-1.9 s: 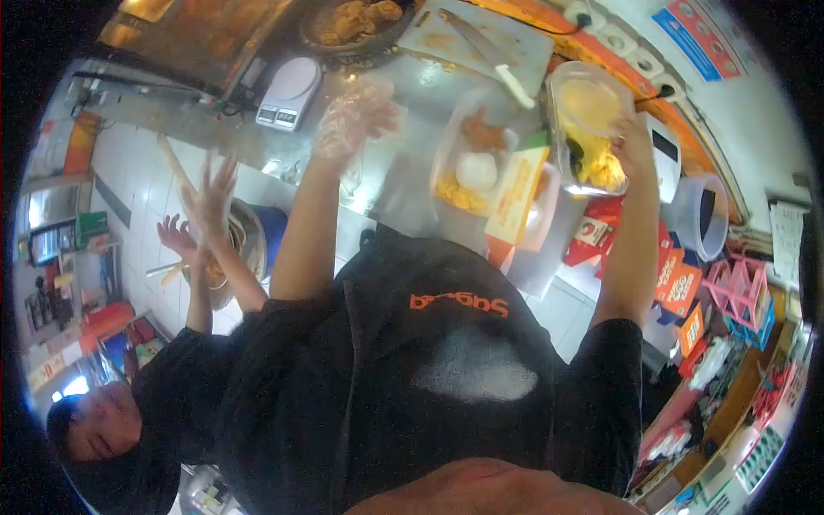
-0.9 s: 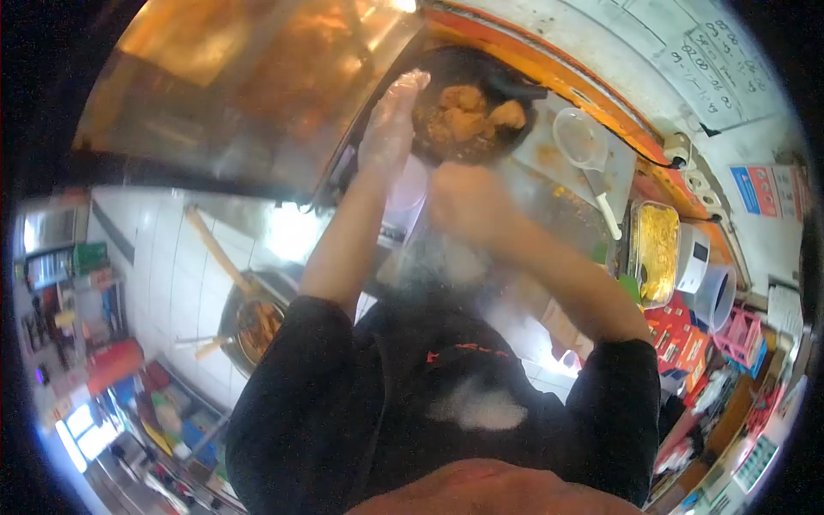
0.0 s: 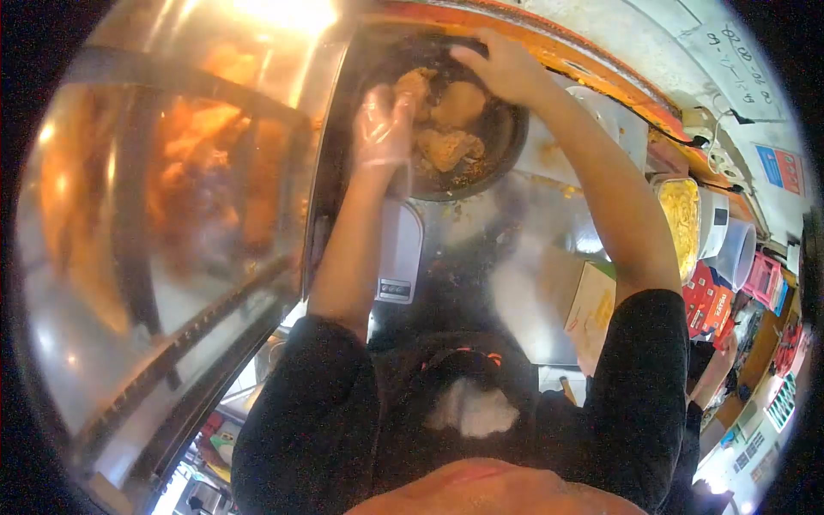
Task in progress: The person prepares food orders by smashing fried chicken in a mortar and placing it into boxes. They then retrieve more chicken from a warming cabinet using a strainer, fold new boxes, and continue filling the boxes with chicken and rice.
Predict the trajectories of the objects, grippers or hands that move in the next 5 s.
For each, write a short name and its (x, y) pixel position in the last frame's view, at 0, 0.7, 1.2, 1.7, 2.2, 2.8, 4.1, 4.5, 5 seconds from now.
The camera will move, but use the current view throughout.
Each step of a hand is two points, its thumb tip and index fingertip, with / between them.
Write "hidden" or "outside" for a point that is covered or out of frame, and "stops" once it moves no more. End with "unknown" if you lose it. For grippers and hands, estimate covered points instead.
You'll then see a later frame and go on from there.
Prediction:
black stone pestle: (466, 54) (400, 77) (461, 81) (463, 72) (435, 136) (545, 149) hidden hidden hidden
smashed fried chicken piece: (447, 148) (447, 148) (447, 148) (447, 148) (447, 148) (434, 141) (707, 304) hidden hidden
left hand: (411, 103)/(389, 96) (401, 175)/(405, 165) (388, 203)/(393, 180) (377, 250)/(376, 230) (404, 268)/(405, 247) (483, 134)/(451, 117) (704, 309)/(706, 299) (733, 299)/(733, 273) (392, 84)/(380, 57)
right hand: (457, 54)/(475, 34) (390, 84)/(413, 72) (457, 72)/(479, 70) (459, 70)/(484, 66) (430, 148)/(456, 129) (541, 158)/(561, 145) (656, 367)/(657, 361) (647, 368)/(648, 362) (633, 367)/(634, 360)

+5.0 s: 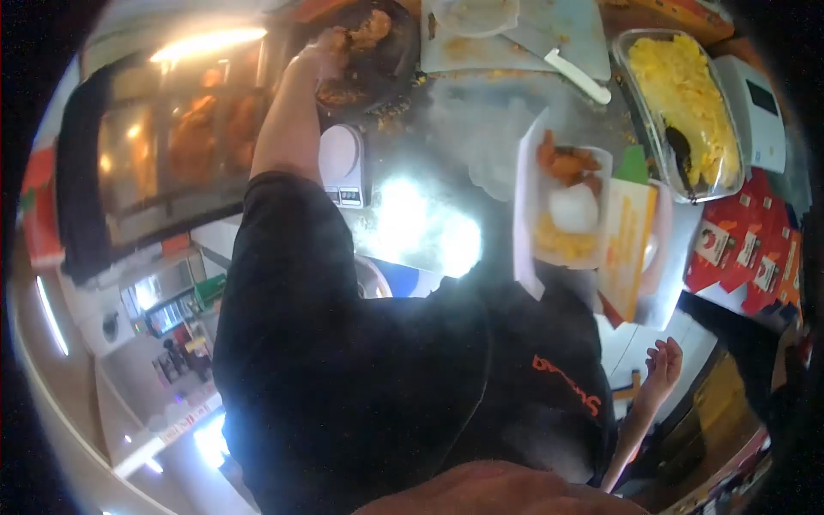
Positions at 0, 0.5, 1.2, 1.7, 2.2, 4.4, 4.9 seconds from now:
smashed fried chicken piece: (335, 46) (339, 57) (798, 290) hidden hidden hidden hidden
left hand: (341, 48)/(333, 33) (347, 53)/(349, 39) (787, 288)/(788, 279) (772, 301)/(784, 281) (333, 127)/(313, 139) unknown
right hand: (663, 345)/(668, 335) (634, 340)/(638, 330) (693, 349)/(692, 340) (695, 352)/(691, 344) (675, 314)/(676, 309) (739, 355)/(737, 360) (657, 371)/(656, 365)

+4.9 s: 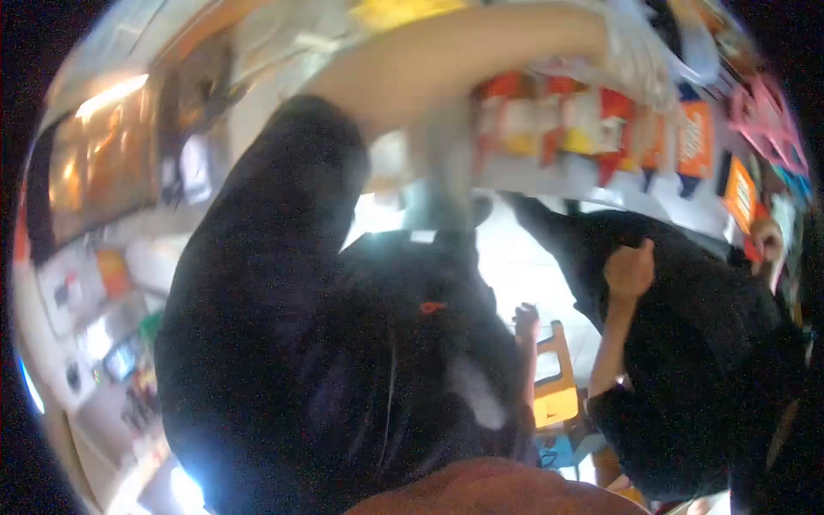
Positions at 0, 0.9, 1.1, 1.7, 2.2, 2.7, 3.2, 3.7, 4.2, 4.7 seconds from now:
sliding glass cabinet door: hidden (98, 220) (98, 220) (98, 220) (98, 220) (98, 220) (95, 222) (100, 227) (72, 220) (72, 220)
left hand: (654, 93)/(647, 75) (112, 325)/(99, 293) (104, 327)/(99, 298) (125, 310)/(126, 297) (109, 280)/(114, 266) (102, 271)/(104, 256) (105, 271)/(105, 257) (132, 321)/(133, 317) (216, 401)/(227, 393) (228, 365)/(238, 364)
right hand: (539, 298)/(538, 292) (149, 298)/(141, 288) (145, 308)/(143, 306) (34, 281)/(32, 289) (35, 288)/(33, 287) (38, 294)/(34, 289) (100, 229)/(87, 226) (96, 240)/(81, 240) (177, 289)/(173, 284) (264, 307)/(263, 297)

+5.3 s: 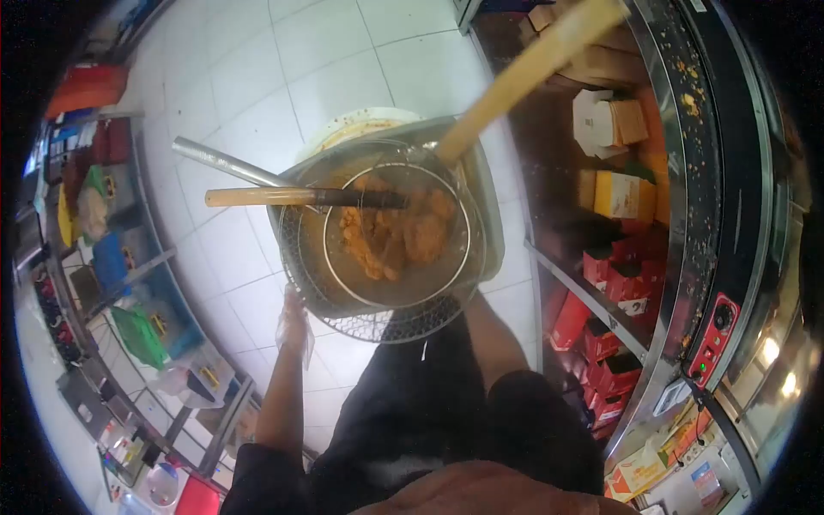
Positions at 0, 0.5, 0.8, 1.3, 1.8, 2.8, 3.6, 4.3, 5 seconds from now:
square metal oil pan: (390, 219) (386, 110) (398, 68) stops
wire skimmer with black-taped wooden handle: (360, 198) (342, 114) (331, 41) (271, 16) outside (483, 12) outside outside outside
round mesh sieve with steel handle: (397, 234) (401, 107) (391, 28) stops
large wire strainer with long wooden handle: (448, 151) (344, 16) outside stops
golden fried chicken piece: hidden hidden hidden (331, 11) (357, 1) outside hidden hidden hidden
left hand: (288, 287)/(298, 282) (260, 191)/(226, 170) (298, 125)/(288, 108) (229, 127)/(218, 110) outside outside unknown
right hand: (438, 247)/(445, 237) (515, 102)/(513, 101) (470, 147)/(471, 141) (307, 79)/(304, 74) outside (549, 25)/(549, 40) (685, 44)/(668, 30) unknown

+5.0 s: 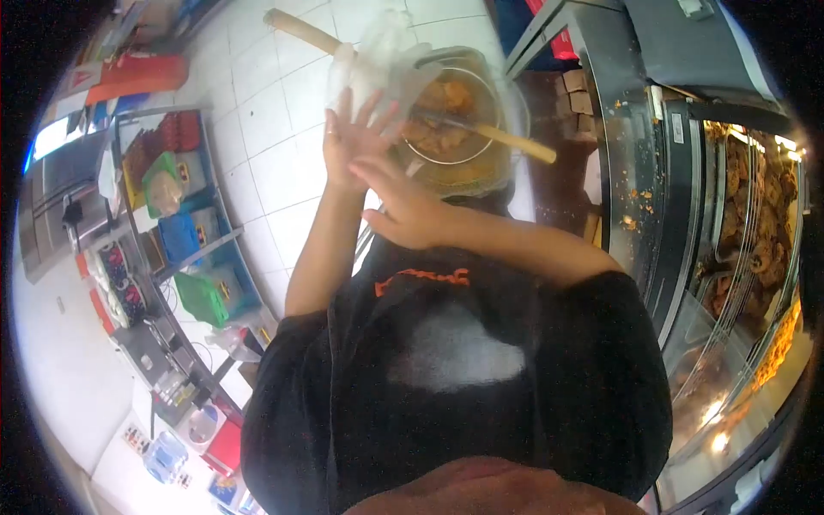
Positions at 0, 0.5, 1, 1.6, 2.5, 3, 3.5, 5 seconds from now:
wire skimmer with black-taped wooden handle: (444, 120) (444, 120) (444, 120) (448, 118) (375, 135) (368, 149) (379, 143) (375, 136)
golden fried chicken piece: hidden hidden hidden hidden (444, 98) (429, 101) (701, 154) hidden
left hand: (328, 107)/(354, 87) (371, 141)/(364, 138) (501, 127)/(494, 128) (544, 154)/(547, 147) (345, 198)/(339, 199) (318, 208)/(311, 210) (321, 196)/(325, 190) (310, 218)/(314, 214)
right hand: (369, 205)/(356, 163) (372, 105)/(377, 68) (541, 81)/(503, 65) (551, 211)/(546, 207) (440, 94)/(450, 91) (420, 104)/(424, 97) (729, 151)/(709, 108) unknown

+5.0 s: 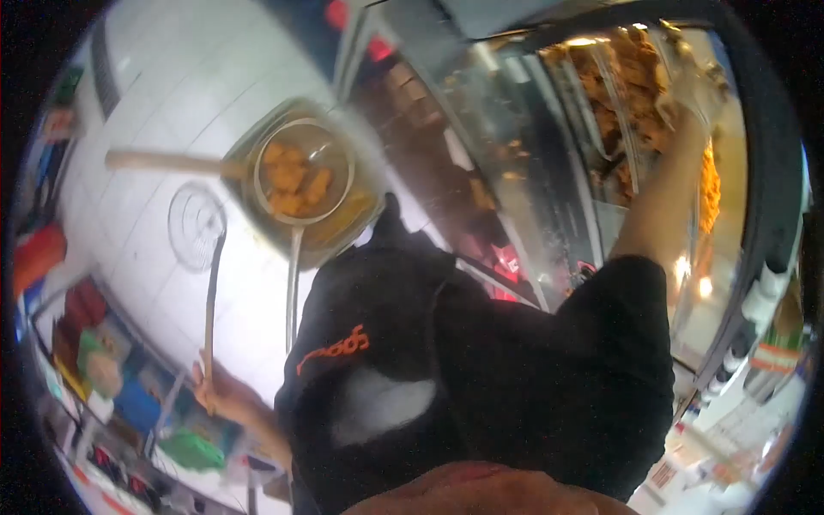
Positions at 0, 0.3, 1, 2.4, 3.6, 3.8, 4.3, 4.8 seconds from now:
wire skimmer with black-taped wooden handle: (216, 257) (234, 284) (237, 274) (253, 207) (226, 256) (240, 219) (256, 193) (218, 272)
golden fried chicken piece: hidden (274, 183) (262, 155) hidden hidden hidden hidden hidden
golden fried chicken piece: hidden hidden hidden hidden (344, 132) (685, 92) (750, 171) hidden
left hand: (204, 382)/(206, 376) (236, 390)/(238, 388) (217, 390)/(217, 387) (184, 343)/(186, 305) (187, 404)/(189, 392) (173, 367)/(188, 348) (173, 364)/(187, 338) (183, 414)/(192, 391)
right hand: (684, 57)/(710, 50) (415, 155)/(402, 143) (280, 160)/(282, 147) (650, 112)/(651, 95) (338, 166)/(334, 117) (666, 101)/(683, 68) (751, 160)/(762, 153) (323, 184)/(336, 124)

